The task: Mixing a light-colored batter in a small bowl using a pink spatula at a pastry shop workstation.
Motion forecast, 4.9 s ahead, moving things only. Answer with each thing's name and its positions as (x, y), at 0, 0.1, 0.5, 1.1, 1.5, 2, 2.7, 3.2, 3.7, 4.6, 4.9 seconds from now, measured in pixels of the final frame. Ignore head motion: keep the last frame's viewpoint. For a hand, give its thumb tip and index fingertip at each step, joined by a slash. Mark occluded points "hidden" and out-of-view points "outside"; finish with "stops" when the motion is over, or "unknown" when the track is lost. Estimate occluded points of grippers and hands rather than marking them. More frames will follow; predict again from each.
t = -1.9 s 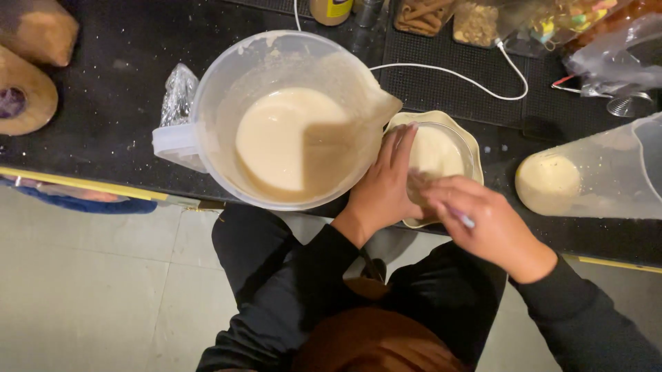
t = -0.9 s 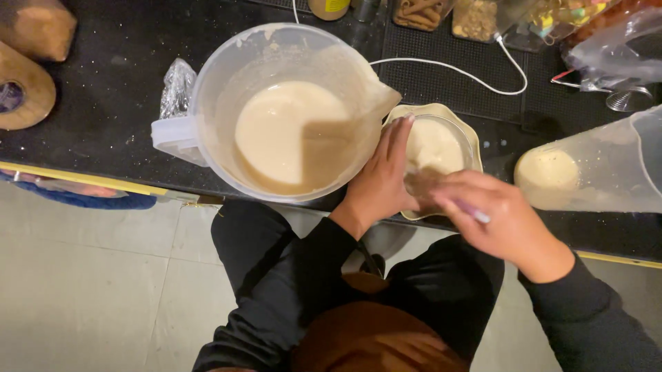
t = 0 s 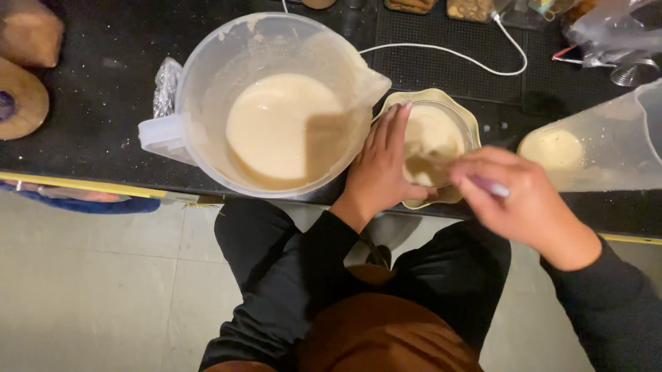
pink spatula: (462, 173) (473, 154) (479, 162) (464, 174) (460, 198) (455, 180) (462, 167) (477, 170) (449, 190) (470, 150) (461, 151)
left hand: (435, 196)/(405, 107) (435, 197)/(406, 109) (433, 197)/(408, 109) (436, 197)/(407, 109) (434, 190)/(408, 109) (427, 196)/(404, 107) (418, 197)/(409, 104) (419, 197)/(405, 106) stops
right hand: (453, 181)/(447, 174) (467, 155)/(461, 151) (473, 169)/(465, 161) (458, 196)/(446, 182) (454, 209)/(438, 200) (444, 188)/(435, 179) (453, 175)/(445, 168) (471, 192)/(461, 176) (451, 204)/(433, 191) (460, 154)/(452, 148) (454, 158)/(448, 150)

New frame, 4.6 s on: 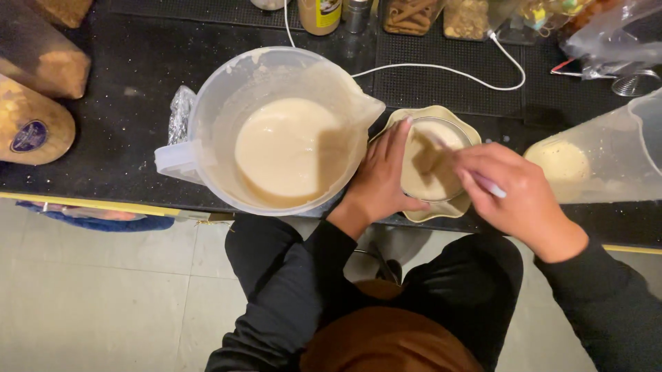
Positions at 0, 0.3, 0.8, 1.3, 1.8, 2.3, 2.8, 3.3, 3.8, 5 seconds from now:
pink spatula: (468, 166) (460, 167) (477, 176) (506, 179) (457, 214) (461, 199) (443, 184) (465, 188) (453, 194) (472, 197)
right hand: (458, 171)/(451, 164) (453, 174)/(447, 166) (468, 184)/(457, 177) (497, 169)/(489, 180) (447, 217)/(433, 209) (448, 208)/(442, 200) (431, 188)/(425, 182) (462, 192)/(453, 189) (440, 203)/(432, 195) (459, 201)/(455, 197)

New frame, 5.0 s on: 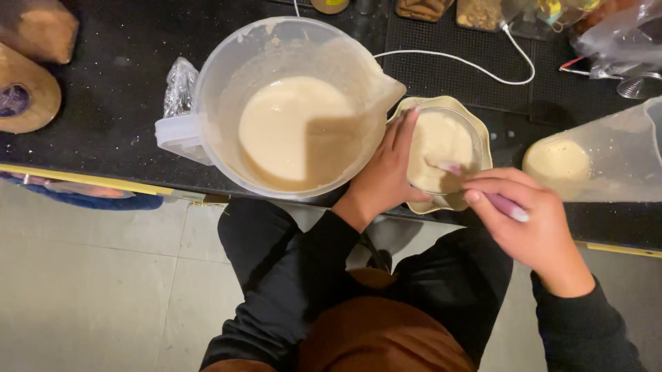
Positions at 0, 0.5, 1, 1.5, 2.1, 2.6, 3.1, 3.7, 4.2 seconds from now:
pink spatula: (481, 190) (473, 166) (478, 204) (481, 198) (472, 175) (472, 203) (509, 160) (501, 185) (469, 184)
right hand: (468, 194)/(464, 190) (461, 164)/(455, 163) (467, 210)/(458, 197) (472, 208)/(463, 198) (466, 181)/(457, 176) (470, 215)/(453, 210) (497, 160)/(490, 156) (498, 167)/(485, 178) (462, 192)/(449, 183)

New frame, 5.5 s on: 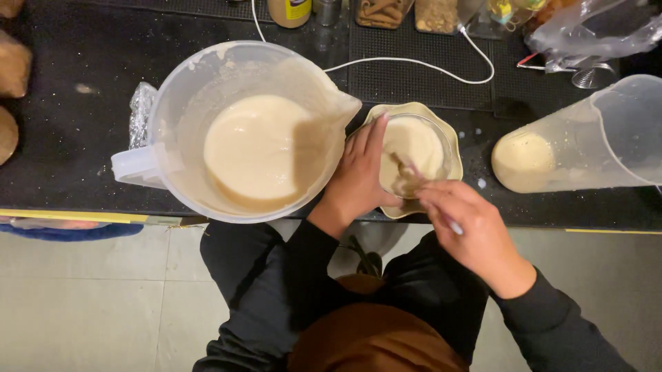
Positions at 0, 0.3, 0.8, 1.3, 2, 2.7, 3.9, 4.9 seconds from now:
pink spatula: (431, 197) (429, 190) (431, 211) (433, 203) (435, 187) (454, 171) (432, 201) (438, 184)
right hand: (423, 208)/(415, 196) (418, 200)/(412, 192) (415, 220)/(411, 214) (425, 214)/(416, 206) (424, 197)/(418, 191) (442, 177)/(436, 171) (424, 207)/(413, 200) (428, 198)/(425, 194)

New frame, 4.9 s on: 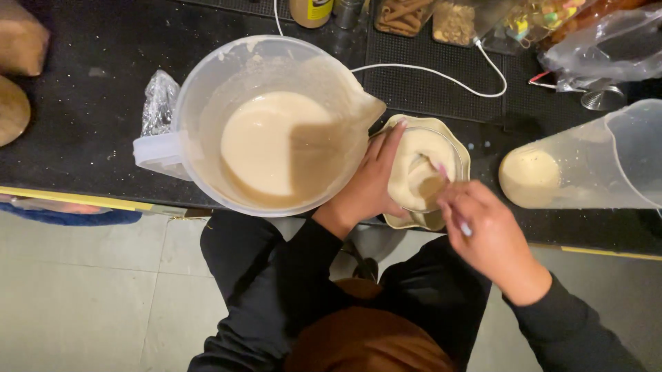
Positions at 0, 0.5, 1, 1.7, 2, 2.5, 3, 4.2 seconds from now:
pink spatula: (450, 194) (458, 213) (447, 200) (454, 200) (472, 225) (444, 235) (453, 235) (464, 232)
left hand: (403, 220)/(399, 119) (403, 220)/(399, 121) (401, 220)/(401, 123) (403, 224)/(400, 128) (406, 231)/(397, 138) stops
right hand: (439, 207)/(436, 203) (445, 216)/(439, 217) (443, 206)/(430, 199) (446, 204)/(439, 201) (472, 225)/(466, 221) (424, 236)/(419, 232) (443, 241)/(431, 233) (452, 239)/(444, 234)

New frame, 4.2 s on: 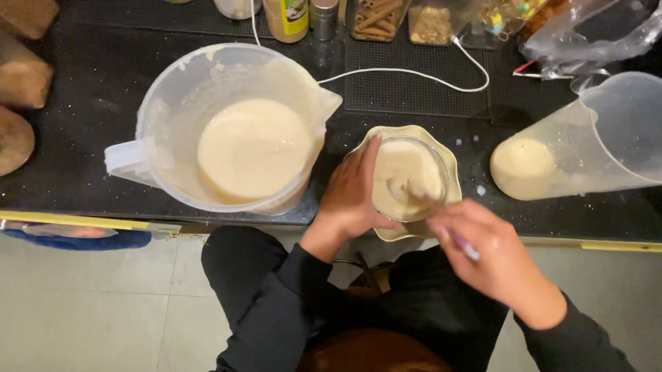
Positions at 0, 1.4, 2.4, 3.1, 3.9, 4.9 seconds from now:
pink spatula: (446, 224) (427, 198) (435, 211) (418, 239) (422, 218) (485, 199)
left hand: (392, 232)/(375, 137) (398, 228)/(377, 136) (395, 229)/(380, 136) (388, 217)/(382, 136) (390, 227)/(380, 137) (398, 230)/(382, 137)
right hand: (435, 233)/(426, 228) (422, 207)/(413, 200) (421, 225)/(417, 215) (416, 253)/(397, 243) (411, 231)/(405, 223) (478, 182)/(470, 204)

